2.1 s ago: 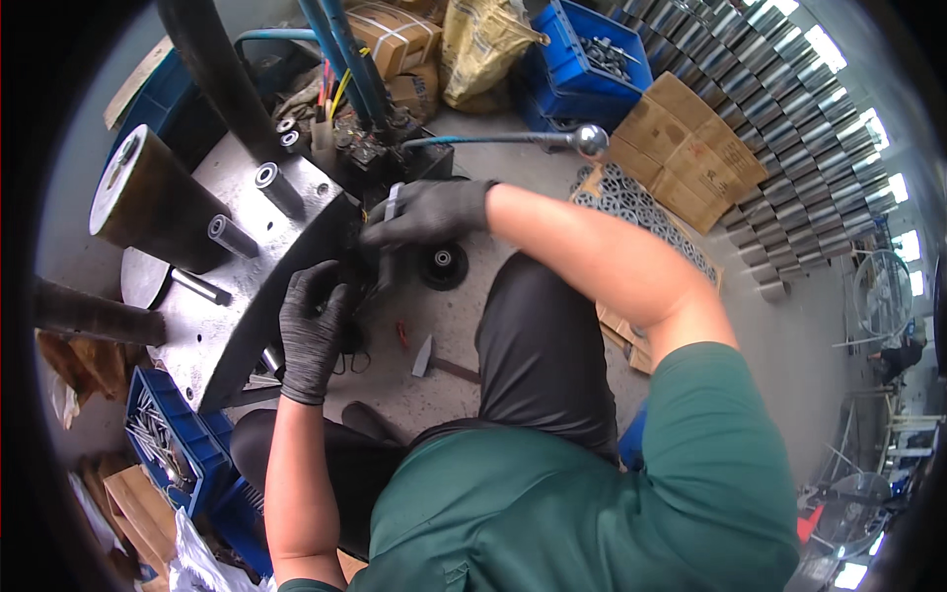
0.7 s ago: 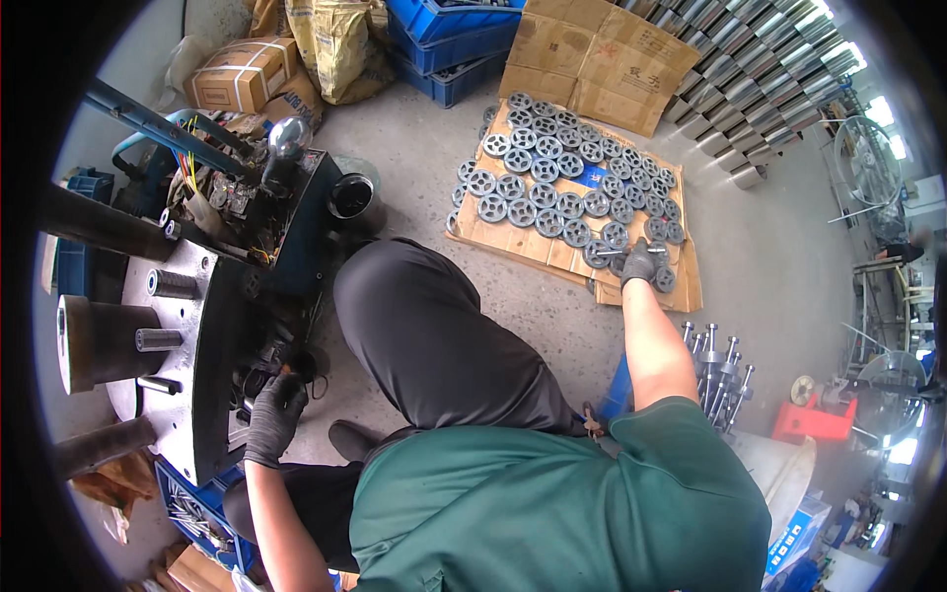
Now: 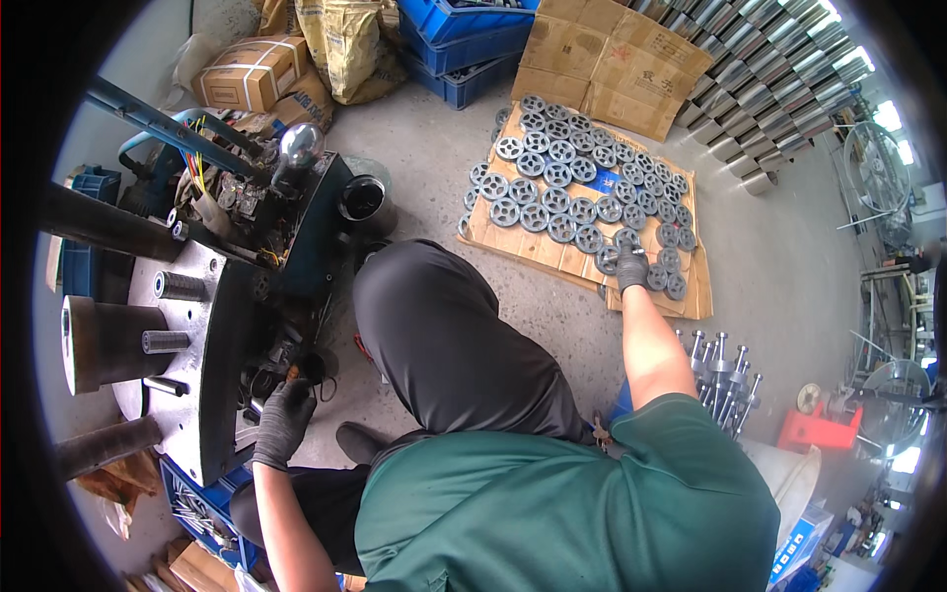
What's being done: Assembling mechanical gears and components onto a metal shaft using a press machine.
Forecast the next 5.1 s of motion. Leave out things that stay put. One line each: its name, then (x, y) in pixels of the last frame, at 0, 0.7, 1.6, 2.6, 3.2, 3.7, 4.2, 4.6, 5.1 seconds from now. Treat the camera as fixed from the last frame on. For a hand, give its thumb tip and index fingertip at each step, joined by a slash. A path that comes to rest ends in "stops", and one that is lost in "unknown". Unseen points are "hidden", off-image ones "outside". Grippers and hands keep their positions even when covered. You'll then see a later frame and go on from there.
thin steel shaft with collar: (627, 252) (637, 261) (643, 224) (639, 232) (649, 246) (667, 239) (646, 262) (687, 277) (636, 273)
left hand: (311, 401)/(309, 385) (313, 405)/(310, 387) (317, 409)/(313, 393) (321, 410)/(316, 396) (333, 406)/(325, 391) (335, 404)/(328, 389) (336, 396)/(327, 379) (338, 392)/(331, 372) (333, 400)/(327, 381)
right hand: (624, 233)/(619, 248) (632, 242)/(629, 247) (625, 219)/(633, 234) (619, 240)/(631, 253) (624, 241)/(634, 250) (620, 240)/(635, 245) (636, 273)/(648, 264) (662, 269)/(662, 253) (624, 273)/(634, 260)

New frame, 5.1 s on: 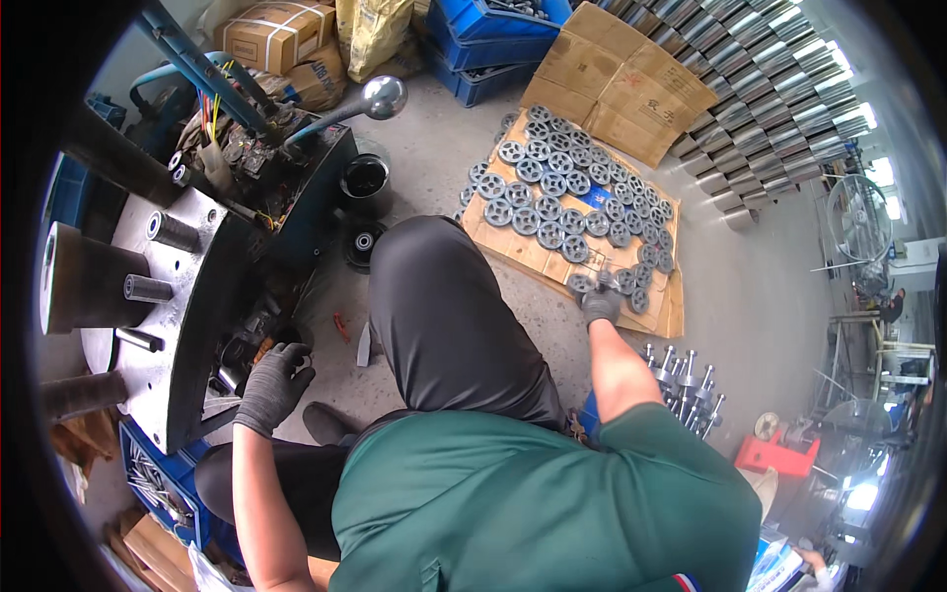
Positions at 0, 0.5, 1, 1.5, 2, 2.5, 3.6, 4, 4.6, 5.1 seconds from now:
thin steel shaft with collar: (611, 286) (647, 318) (670, 271) (648, 224) (638, 275) (626, 312) (626, 250) (260, 238) (201, 337) (177, 349)
grey spoked metal gear: (580, 283) (609, 283) (619, 259) (624, 247) (607, 285) (590, 308) (565, 274) (296, 331) (257, 344) (218, 348)
left hand: (309, 376)/(305, 356) (308, 374)/(305, 347) (298, 382)/(295, 354) (302, 371)/(298, 346) (292, 387)/(287, 364) (299, 387)/(293, 365) (296, 381)/(288, 352) (277, 361)/(257, 304) (218, 328)/(232, 321) (193, 336)/(203, 333)
right hand: (599, 285)/(610, 274) (613, 292)/(620, 279) (640, 273)/(640, 274) (640, 233)/(640, 235) (616, 288)/(620, 294) (602, 309)/(595, 312) (573, 260)/(569, 248) (262, 310)/(255, 257) (273, 330)/(263, 310) (298, 346)/(290, 321)

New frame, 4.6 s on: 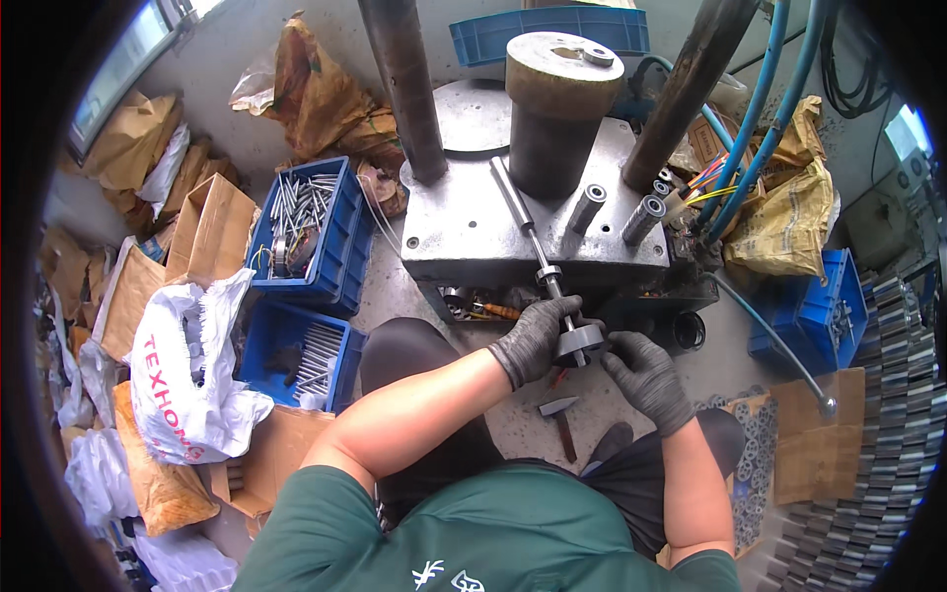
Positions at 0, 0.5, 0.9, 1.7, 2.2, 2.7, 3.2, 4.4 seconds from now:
thin steel shaft with collar: (550, 277) (526, 251) (521, 252) (512, 69) (509, 71) outside outside (573, 0)
grey spoked metal gear: (580, 343) (551, 300) (540, 306) (516, 145) (541, 161) (514, 47) (551, 41) (580, 52)
long steel sleeve tube: (511, 194) (497, 185) (498, 152) outside outside outside outside outside
blue press lever with chrome ball knob: (772, 334) (772, 334) (772, 334) (772, 334) (772, 334) (772, 334) (772, 334) (746, 341)
left hand: (574, 297)/(583, 308) (551, 269)/(554, 277) (544, 277)/(543, 274) (530, 116)/(533, 108) (544, 119)/(545, 122) (519, 11)/(510, 12) (556, 24)/(544, 10) outside
right hand: (607, 358)/(611, 338) (596, 381)/(602, 360) (591, 383)/(595, 361) (584, 382)/(585, 360) (584, 384)/(585, 359) (587, 388)/(587, 363) (592, 402)/(593, 378) (749, 424)/(755, 413)

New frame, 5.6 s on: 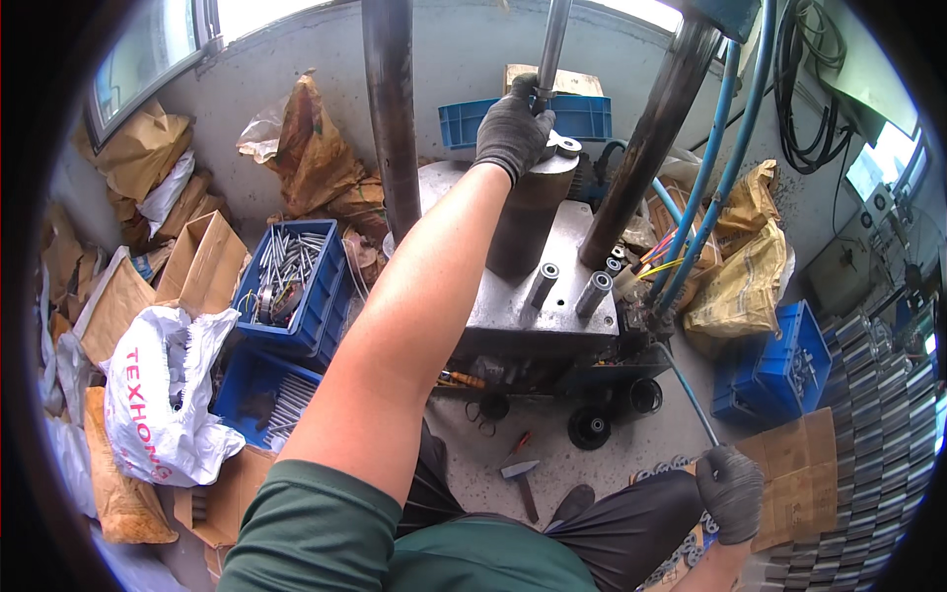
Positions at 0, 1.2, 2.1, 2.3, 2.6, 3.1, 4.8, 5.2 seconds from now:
thin steel shaft with collar: (540, 101) (540, 103) (538, 107) (542, 104) (541, 106) (539, 111) (541, 117) (536, 119)
long steel sleeve tube: (553, 41) (552, 51) (547, 64) (551, 66) (546, 70) stops
blue press lever with chrome ball knob: (692, 400) (695, 403) (725, 366) (698, 402) (697, 396) (693, 405) (700, 401) (734, 351)
left hand: (546, 114)/(534, 81) (548, 115)/(536, 88) (552, 117)/(534, 93) (559, 107)/(538, 90) (543, 99)/(536, 95) (540, 99)/(542, 103) stops
right hand: (705, 461)/(711, 461) (703, 458)/(713, 464) (767, 362)/(766, 346) (712, 469)/(709, 457) (713, 459)/(712, 447) (698, 477)/(698, 468) (720, 463)/(714, 443) (802, 309)/(802, 299)

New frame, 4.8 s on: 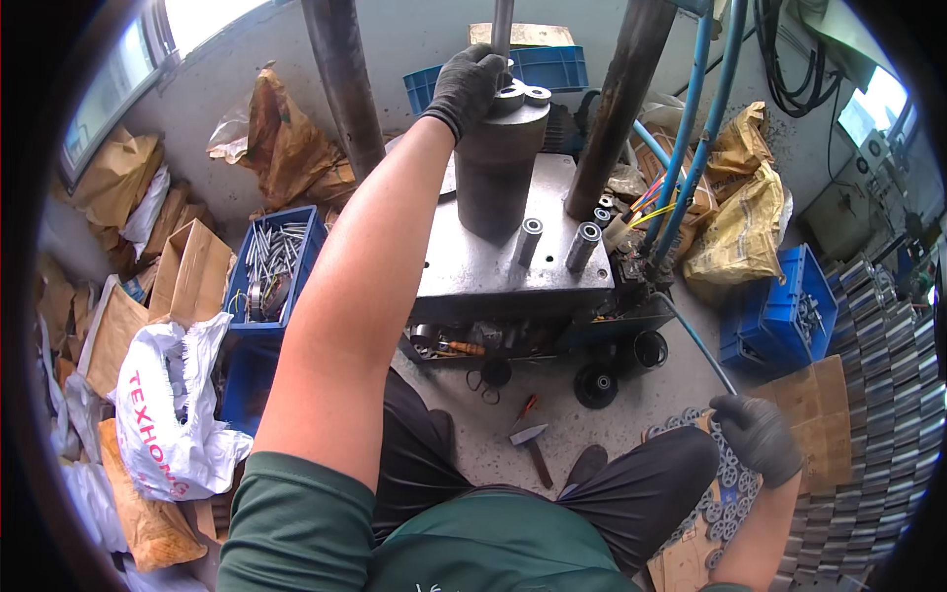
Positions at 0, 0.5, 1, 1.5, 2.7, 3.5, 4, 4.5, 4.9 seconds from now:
thin steel shaft with collar: (502, 68) (497, 71) (465, 68) (443, 68) (494, 74) stops
grey spoked metal gear: (507, 93) (502, 95) (460, 83) (454, 77) (495, 90) (495, 90) (495, 90) (504, 94) (506, 93)
long steel sleeve tube: (503, 25) (499, 22) (461, 6) (448, 15) (499, 9) stops
blue press lever with chrome ball knob: (704, 352) (736, 299) (724, 247) (750, 263) (754, 354) stops
small steel ring: hidden hidden hidden hidden hidden hidden (557, 340) (568, 318) (577, 231)
left hand: (501, 60)/(509, 60) (497, 59)/(506, 60) (422, 68)/(417, 47) (417, 65)/(421, 50) (501, 237)/(514, 215) (550, 280)/(553, 261) (561, 319)/(562, 292) (517, 55)/(491, 56) (496, 64)/(481, 52)
right hand: (730, 418)/(722, 397) (805, 252)/(804, 242) (755, 166)/(760, 165) (767, 156)/(766, 176) (550, 383)/(555, 365) (554, 332)/(569, 290) (546, 353)/(553, 328) (558, 334)/(568, 319) (571, 245)/(577, 227)

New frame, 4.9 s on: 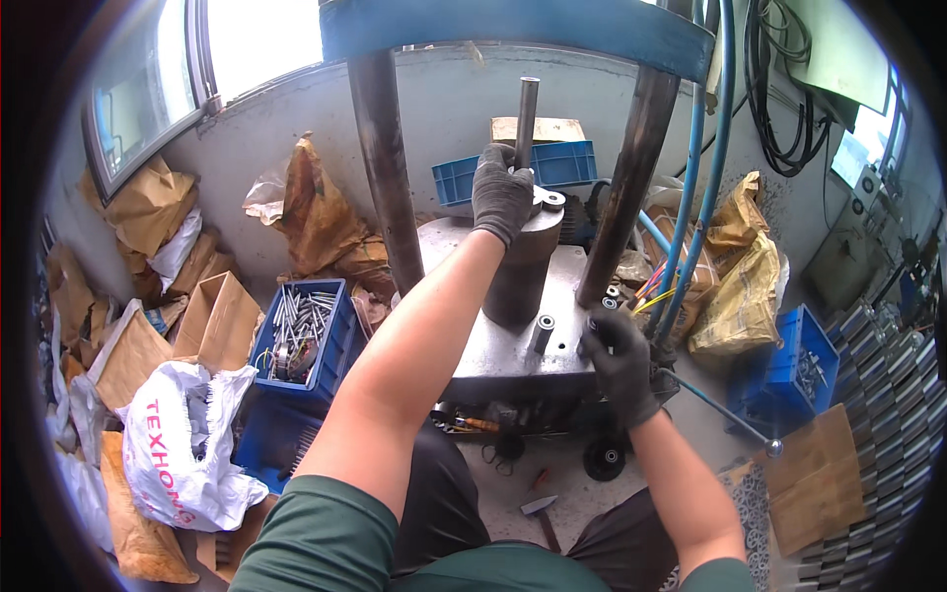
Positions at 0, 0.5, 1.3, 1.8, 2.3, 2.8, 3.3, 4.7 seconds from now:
thin steel shaft with collar: (521, 175) (539, 177) (517, 171) (535, 165) (541, 168) (541, 167) (555, 167) (559, 169)
grey spoked metal gear: (533, 197) (531, 188) (528, 173) (543, 160) (553, 161) (551, 158) (571, 156) (576, 145)
long steel sleeve tube: (525, 121) (540, 124) (441, 142) (491, 91) (500, 93) (513, 81) (571, 74) (571, 81)
blue press lever with chrome ball knob: (724, 410) (724, 410) (724, 410) (724, 410) (730, 381) (726, 336) (728, 340) (706, 409)
small steel ring: (592, 324) (558, 199) (557, 199) (550, 206) stops
left hand: (524, 169)/(511, 157) (548, 183)/(532, 169) (521, 157)/(506, 151) (541, 145)/(532, 139) (551, 149)/(543, 146) (550, 142)/(539, 136) (575, 146)/(561, 127) (584, 151)/(565, 129)
right hand: (586, 336)/(591, 320) (563, 204)/(564, 191) (542, 208)/(562, 179) (643, 344)/(633, 331) (770, 363)/(770, 355) (760, 264)/(765, 268) (755, 263)/(764, 276) (734, 453)/(726, 442)

